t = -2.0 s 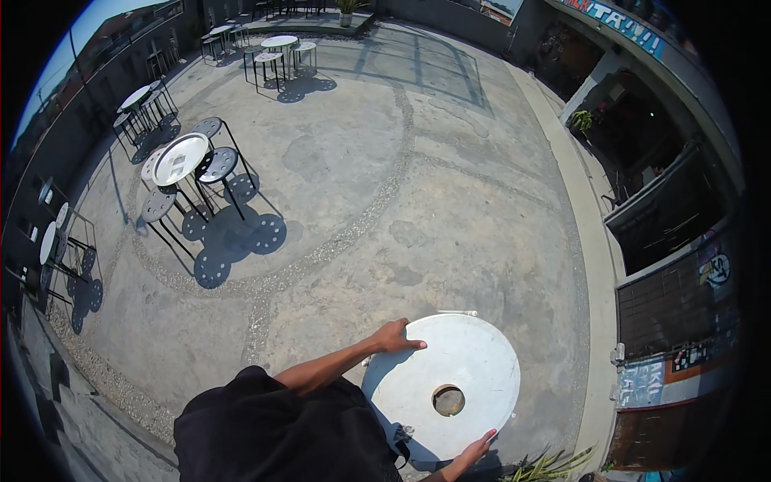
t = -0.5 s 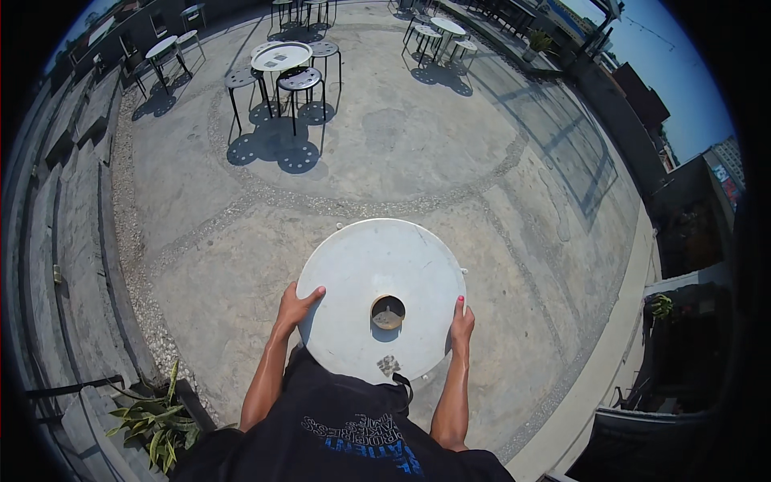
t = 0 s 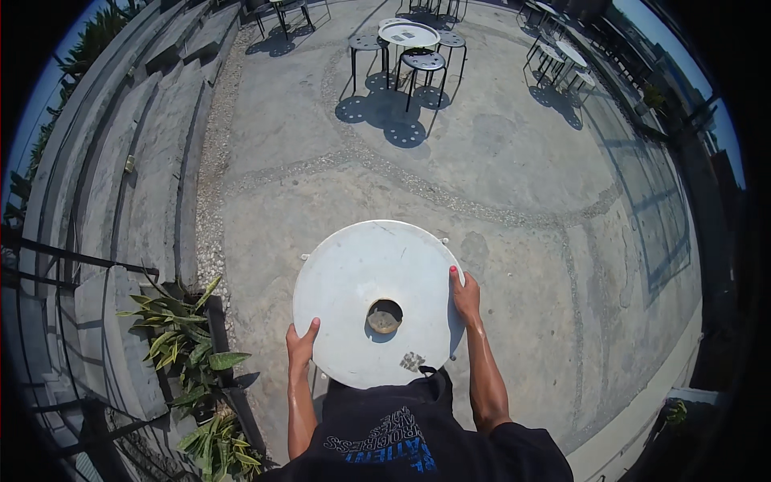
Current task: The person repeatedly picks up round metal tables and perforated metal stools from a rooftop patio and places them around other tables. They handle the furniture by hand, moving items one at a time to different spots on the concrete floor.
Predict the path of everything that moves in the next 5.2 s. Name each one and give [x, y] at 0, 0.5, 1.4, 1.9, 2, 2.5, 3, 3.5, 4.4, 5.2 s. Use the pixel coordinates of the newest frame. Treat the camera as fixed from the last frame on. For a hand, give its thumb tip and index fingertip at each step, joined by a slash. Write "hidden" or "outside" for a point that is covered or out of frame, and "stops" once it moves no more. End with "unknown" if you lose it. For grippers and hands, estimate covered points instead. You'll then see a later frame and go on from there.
round white metal table: [378, 302] [325, 325] [313, 307] [316, 309] [316, 309] [316, 309] [316, 309] hidden hidden hidden
left hand: [318, 319]/[311, 319] [292, 339]/[291, 339] [282, 329]/[277, 330] [327, 355]/[317, 352] [338, 356]/[330, 353] [420, 288]/[415, 281] [359, 183]/[356, 183] [309, 89]/[308, 92] [290, 5]/[290, 8] outside
right hand: [453, 268]/[456, 281] [396, 290]/[403, 300] [364, 292]/[371, 291] [402, 343]/[406, 339] [405, 344]/[407, 342] [460, 273]/[456, 271] [406, 175]/[403, 176] [356, 88]/[355, 90] [315, 8]/[316, 9] outside

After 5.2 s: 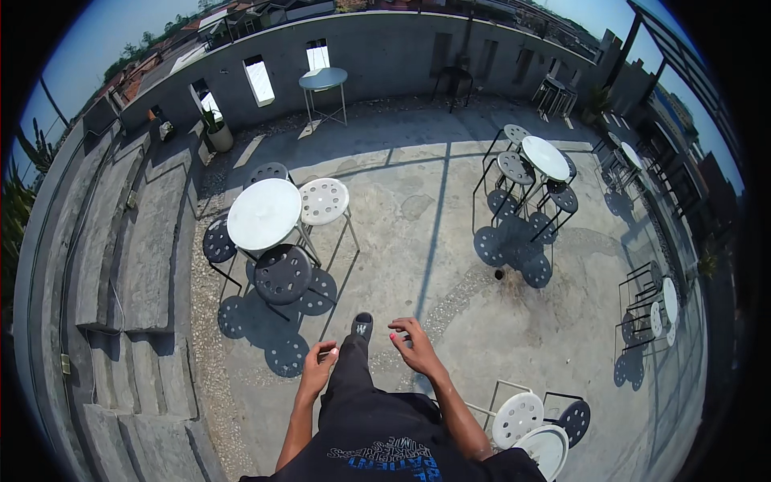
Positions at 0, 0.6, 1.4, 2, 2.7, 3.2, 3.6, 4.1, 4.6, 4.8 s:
left hand: [337, 348]/[336, 342] [396, 148]/[396, 150] [461, 75]/[461, 79] [497, 67]/[496, 70] [530, 61]/[530, 64] [545, 69]/[544, 72] [543, 76]/[540, 80] [536, 83]/[536, 88] [540, 82]/[542, 87] [546, 83]/[547, 88]
right hand: [394, 336]/[393, 327] [440, 196]/[442, 194] [480, 96]/[481, 98] [512, 81]/[513, 84] [537, 79]/[538, 81] [554, 92]/[555, 94] [558, 94]/[559, 99] [559, 98]/[555, 104] [558, 102]/[552, 107] [562, 106]/[556, 108]

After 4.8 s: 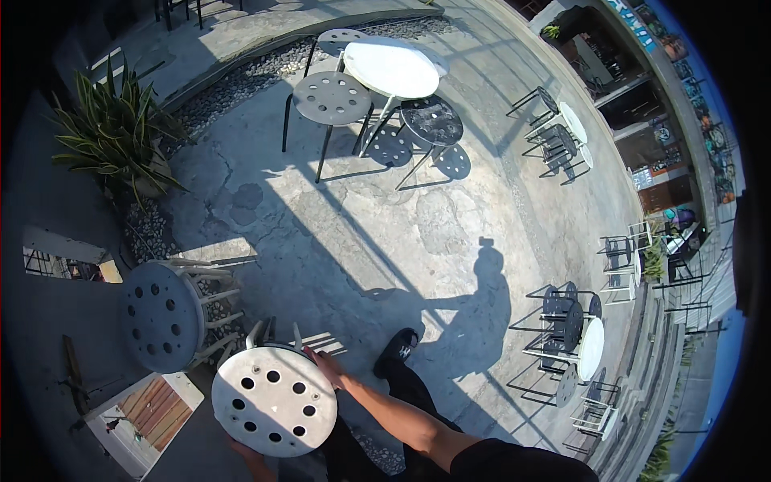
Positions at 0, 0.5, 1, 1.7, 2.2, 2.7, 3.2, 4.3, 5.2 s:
off-white perforated stool: [275, 401] [433, 384] [578, 313] [635, 235] [639, 211] [641, 199] [644, 188] [646, 181] [627, 186]
dark navy perforated stool: hidden hidden [575, 281] [628, 228] [636, 209] [638, 200] [641, 186] [645, 186] [624, 195]
left hand: [225, 430]/[234, 412] [339, 363]/[347, 349] [534, 243]/[529, 252] [605, 189]/[604, 200] [617, 179]/[616, 185] [622, 173]/[621, 178] [629, 169]/[629, 173] [638, 168]/[637, 172] [622, 177]/[620, 179]
right hand: [307, 349]/[306, 360] [476, 336]/[461, 343] [587, 325]/[572, 322] [636, 272]/[624, 260] [640, 234]/[635, 230] [642, 223]/[638, 218] [645, 206]/[641, 202] [645, 196]/[642, 192] [626, 197]/[622, 196]

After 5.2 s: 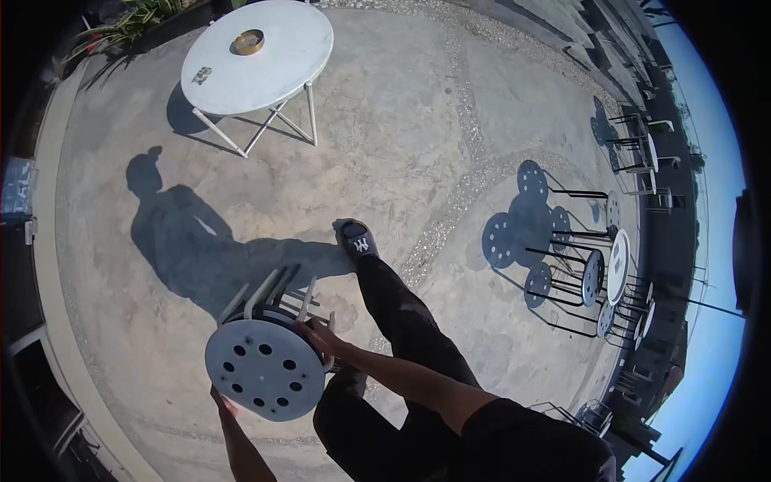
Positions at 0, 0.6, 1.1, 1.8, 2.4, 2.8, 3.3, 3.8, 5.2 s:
round white metal table: [257, 55] [271, 54] [266, 66] [272, 71] stops
off-white perforated stool: [265, 370] [263, 380] [263, 380] [263, 380] [276, 369] [371, 480] [590, 359] [567, 183] [373, 61]
dark navy perforated stool: [279, 318] [269, 356] stops
left hand: [216, 377]/[225, 370] [187, 139]/[187, 156] [200, 129]/[203, 134] [245, 222]/[230, 219] [281, 409]/[287, 410] outside [543, 434]/[526, 429] [501, 210]/[482, 216] [349, 105]/[340, 112]
right hand: [298, 319]/[305, 327] [299, 90]/[305, 99] [300, 86]/[297, 109] [334, 129]/[333, 132] [282, 327]/[292, 317] [468, 314]/[440, 318] [608, 278]/[587, 276] [593, 186]/[588, 202] [411, 62]/[414, 69]

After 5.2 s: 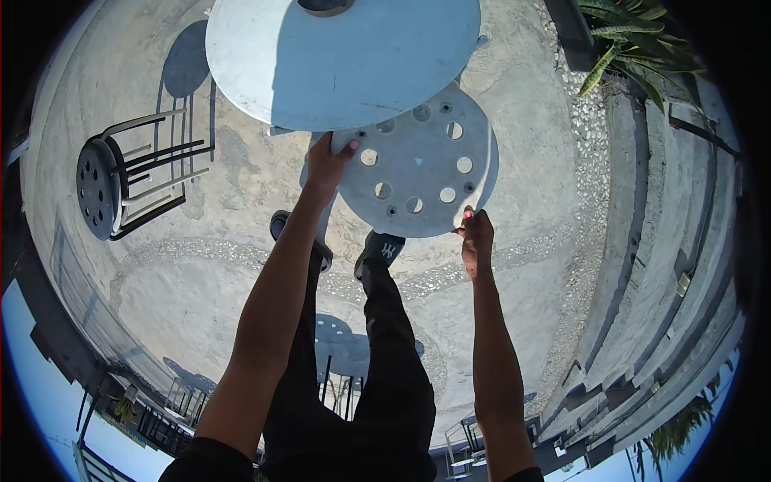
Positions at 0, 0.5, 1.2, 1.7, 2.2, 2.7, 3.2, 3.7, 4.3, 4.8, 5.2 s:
dark navy perforated stool: [98, 189] [98, 189] [98, 189] [101, 188] [29, 264] [75, 249] [189, 145] [219, 123] [209, 114] stops
left hand: [356, 141]/[350, 132] [349, 198]/[336, 179] [128, 255]/[128, 257] [112, 218]/[116, 221] [50, 297]/[63, 295] [82, 223]/[95, 212] [199, 101]/[206, 92] [242, 74]/[250, 63] [148, 138]/[137, 127] [111, 202]/[118, 204] [24, 305]/[34, 308]
right hand: [467, 209]/[462, 213] [467, 204]/[463, 214] [158, 194]/[161, 181] [124, 156]/[133, 142] [49, 239]/[76, 244] [179, 329]/[211, 335] [240, 200]/[249, 207] [270, 178]/[273, 186] [251, 188]/[249, 191] [141, 145]/[155, 147] unknown

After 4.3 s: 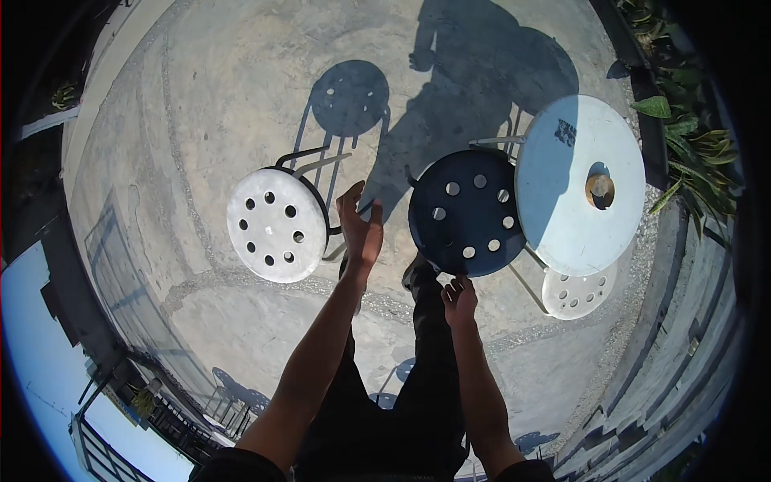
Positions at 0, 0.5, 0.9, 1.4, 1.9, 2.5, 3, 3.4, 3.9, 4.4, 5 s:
white perforated stool: [276, 225] [268, 229] [134, 387] [40, 306] hidden hidden hidden [523, 21] [539, 75] [541, 85] [541, 85]
left hand: [377, 204]/[359, 184] [259, 238]/[260, 238] [139, 367]/[155, 369] [62, 289]/[71, 293] [42, 159]/[49, 160] unknown
right hand: [463, 273]/[454, 271] [341, 197]/[354, 204] [183, 381]/[217, 385] [48, 242]/[70, 258] [39, 143]/[50, 165] unknown

